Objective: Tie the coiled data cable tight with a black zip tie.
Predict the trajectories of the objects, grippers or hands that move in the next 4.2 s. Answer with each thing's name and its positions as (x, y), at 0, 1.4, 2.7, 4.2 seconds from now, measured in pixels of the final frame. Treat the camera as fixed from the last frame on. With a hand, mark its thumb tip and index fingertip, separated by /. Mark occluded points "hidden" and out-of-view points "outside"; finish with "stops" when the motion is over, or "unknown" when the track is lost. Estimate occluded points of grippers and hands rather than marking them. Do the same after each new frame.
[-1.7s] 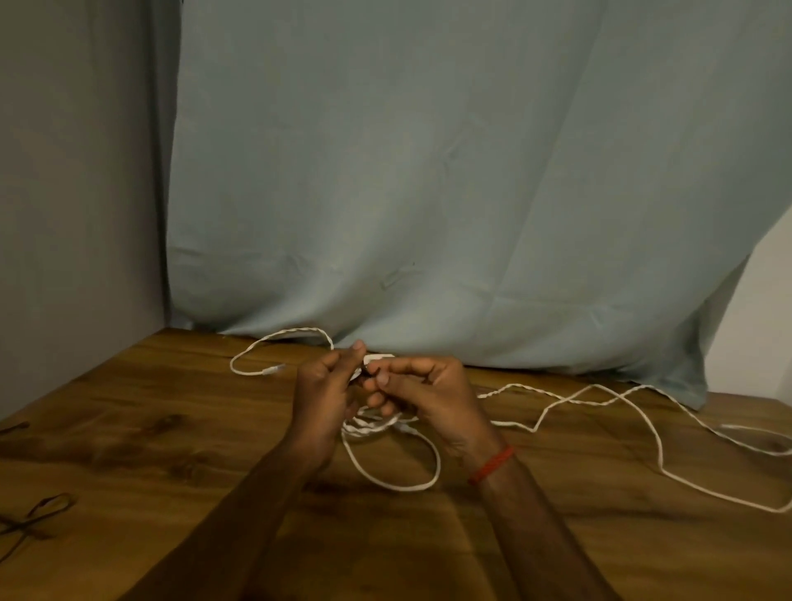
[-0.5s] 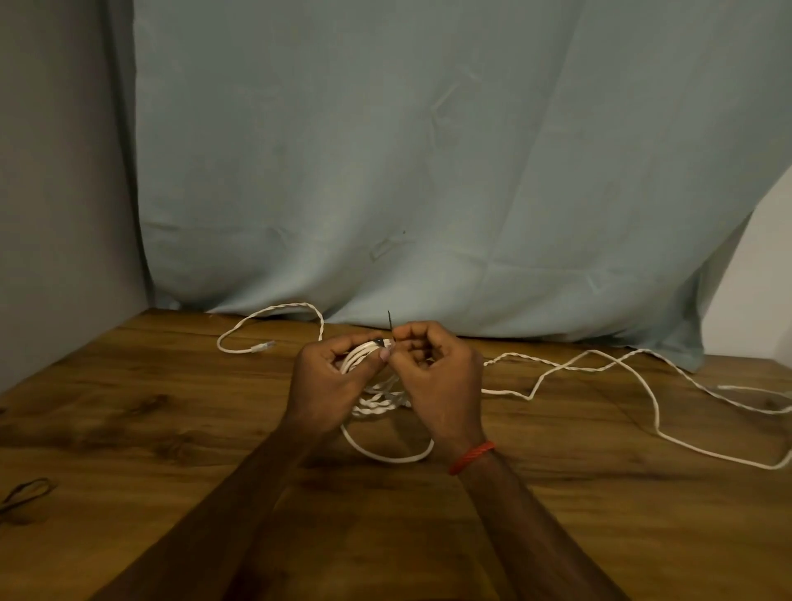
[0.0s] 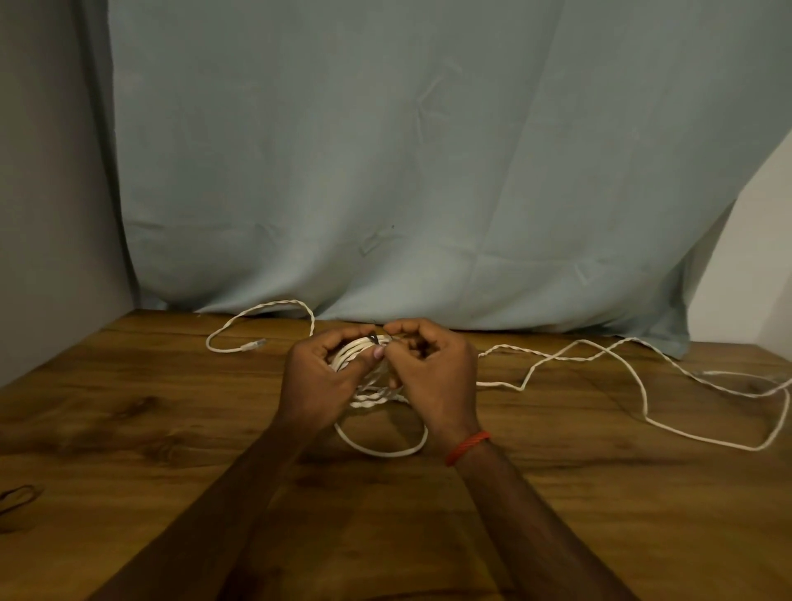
left hand: (379, 350)/(373, 326) (371, 344)/(380, 334) (354, 333)/(370, 324) (346, 337)/(354, 325)

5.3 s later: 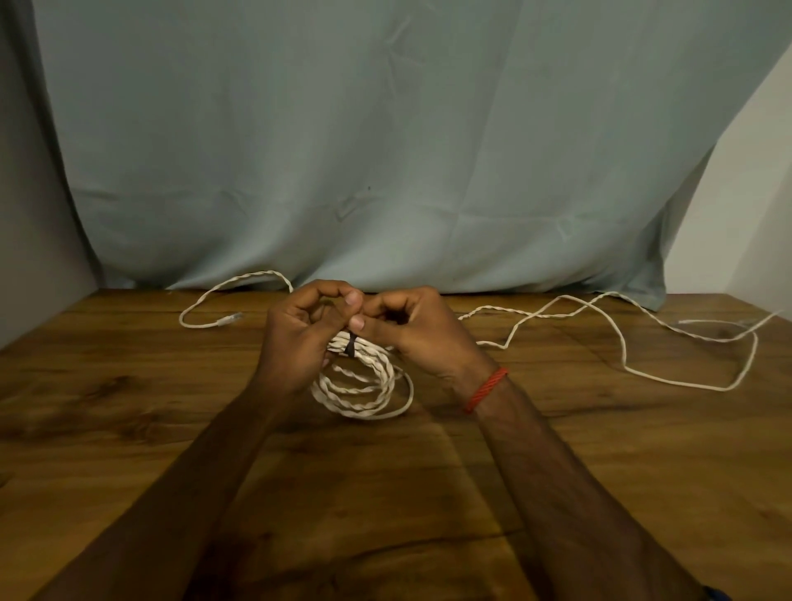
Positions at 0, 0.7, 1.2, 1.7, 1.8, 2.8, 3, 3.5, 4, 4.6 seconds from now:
coiled twisted white data cable: (354, 377) (385, 380) (372, 377) (374, 384) (373, 387) (375, 382) (373, 377) (357, 372) (358, 384) (367, 385)
black zip tie: (350, 344) (398, 306) (355, 342) (370, 348) (370, 351) (370, 345) (366, 340) (347, 333) (354, 332) (361, 330)
left hand: (354, 297)/(356, 294) (390, 317)/(375, 347) (356, 319)/(354, 342) (373, 326)/(371, 317) (375, 326)/(363, 303) (375, 324)/(373, 336) (371, 313)/(364, 336) (350, 304)/(348, 331) (348, 297)/(350, 327) (352, 302)/(360, 321)
right hand: (355, 325)/(353, 321) (404, 293)/(403, 303) (369, 328)/(373, 338) (384, 313)/(383, 306) (391, 300)/(390, 294) (376, 332)/(378, 322) (375, 322)/(373, 340) (349, 345)/(357, 312) (349, 318)/(357, 320) (364, 320)/(370, 317)

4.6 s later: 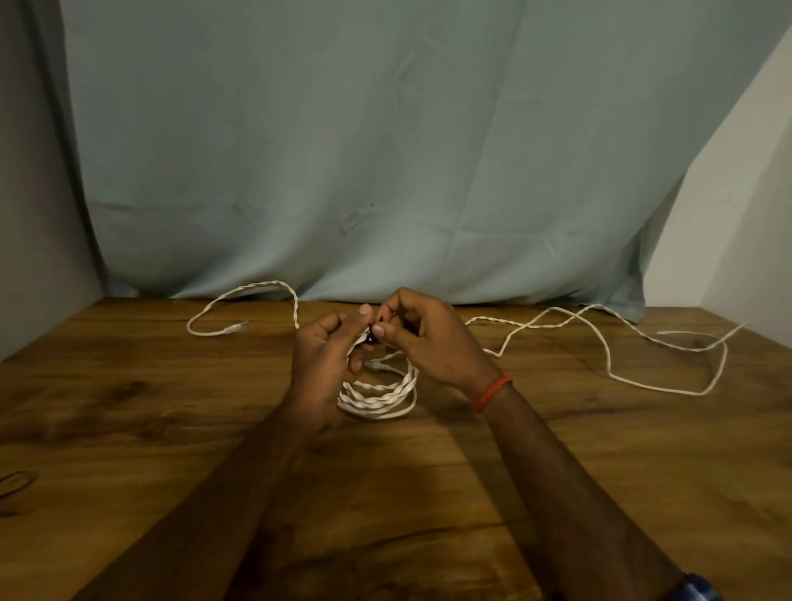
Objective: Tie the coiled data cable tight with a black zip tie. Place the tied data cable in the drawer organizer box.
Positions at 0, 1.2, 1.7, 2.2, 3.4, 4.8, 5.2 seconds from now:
coiled twisted white data cable: (377, 387) outside outside outside outside outside outside
black zip tie: (372, 336) outside hidden hidden hidden outside outside
left hand: (363, 309)/(370, 327) outside outside outside outside outside outside
right hand: (375, 326)/(381, 324) outside outside outside outside outside outside

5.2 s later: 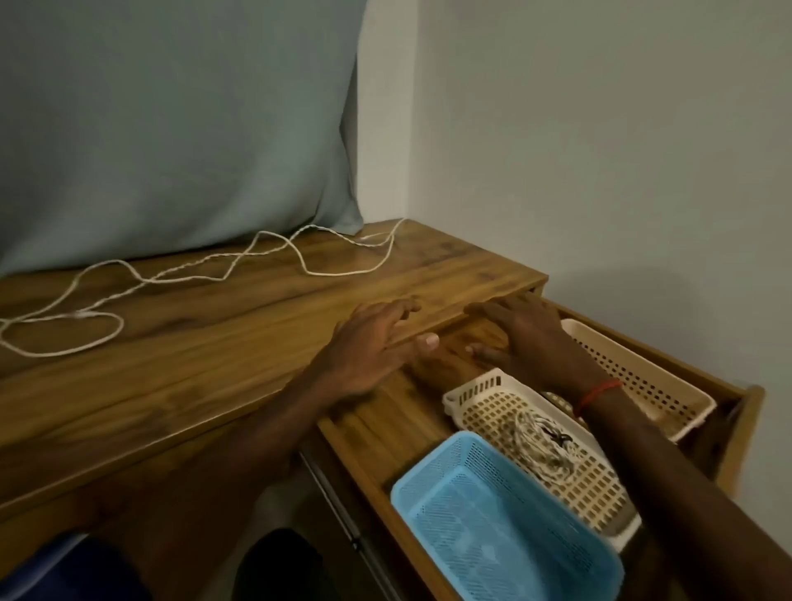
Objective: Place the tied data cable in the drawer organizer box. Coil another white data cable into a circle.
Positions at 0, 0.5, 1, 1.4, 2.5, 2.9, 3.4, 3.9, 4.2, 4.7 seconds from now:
smooth white data cable: (226, 278) (226, 278) (226, 278) (226, 278) (175, 272) (160, 272) (128, 279) (113, 280) (110, 270) (126, 211)
left hand: (434, 334)/(421, 302) (236, 282)/(236, 257) outside/(11, 258) (4, 287)/(4, 297) (32, 302)/(34, 322) (7, 279)/(30, 297) outside outside outside outside
right hand: (464, 346)/(465, 305) (288, 307)/(282, 264) (98, 328)/(86, 287) (17, 303)/(17, 270) (98, 330)/(97, 325) (39, 283)/(45, 298) (13, 276)/(16, 249) outside outside (77, 329)/(81, 324)

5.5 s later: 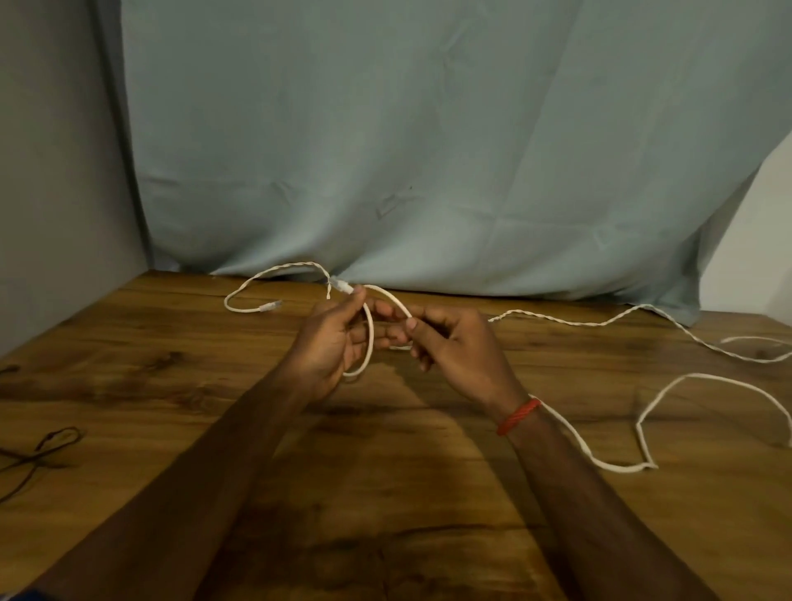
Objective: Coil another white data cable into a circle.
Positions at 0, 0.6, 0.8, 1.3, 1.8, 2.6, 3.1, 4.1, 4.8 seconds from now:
smooth white data cable: (569, 427) (463, 424) (431, 361) (413, 358) (385, 342) (363, 331) (358, 346) (384, 327) (350, 329)
left hand: (365, 290)/(389, 316) (284, 257)/(285, 273) (288, 261)/(295, 279) (336, 264)/(320, 296) (396, 308)/(414, 346) (272, 265)/(291, 274) (310, 258)/(303, 285) (385, 295)/(402, 330) (297, 264)/(303, 283)
right hand: (409, 320)/(393, 321) (405, 387)/(403, 393) (438, 348)/(419, 384) (430, 357)/(476, 368) (411, 311)/(418, 346) (384, 363)/(375, 374) (443, 369)/(467, 391) (401, 315)/(393, 310) (414, 365)/(413, 384)

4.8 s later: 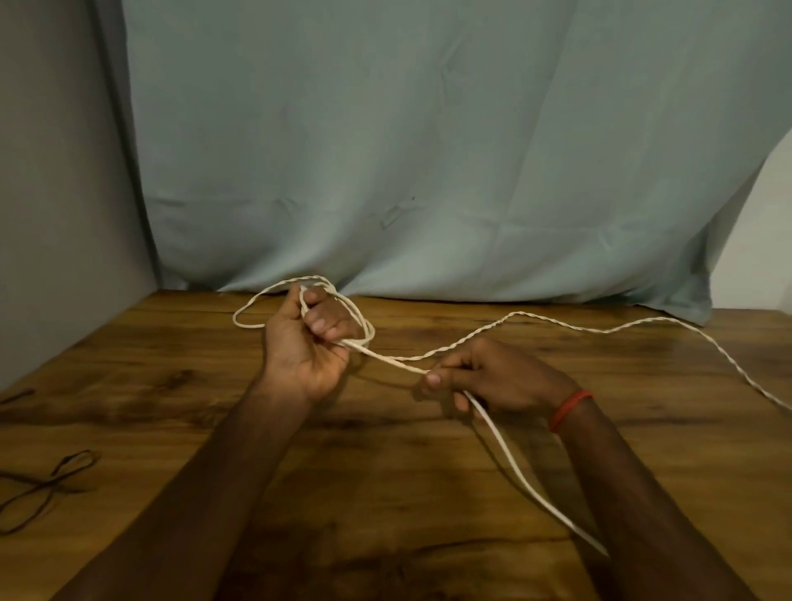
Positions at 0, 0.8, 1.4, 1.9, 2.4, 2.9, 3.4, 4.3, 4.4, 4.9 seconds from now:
smooth white data cable: (359, 342) (340, 333) (403, 347) (382, 346) (338, 339) (322, 319) (339, 323) (377, 336) (385, 344) (392, 347)
left hand: (304, 279)/(311, 297) (288, 271)/(286, 299) (405, 317)/(419, 351) (389, 304)/(399, 338) (314, 303)/(326, 318) (289, 282)/(291, 300) (316, 286)/(322, 294) (365, 299)/(352, 328) (373, 303)/(359, 334) (350, 282)/(370, 341)
right hand: (425, 375)/(425, 395) (484, 384)/(496, 409) (453, 297)/(454, 294) (404, 335)/(393, 310) (380, 379)/(375, 369) (422, 374)/(425, 382) (456, 374)/(464, 381) (464, 319)/(467, 307) (464, 311)/(457, 298) (446, 316)/(443, 297)

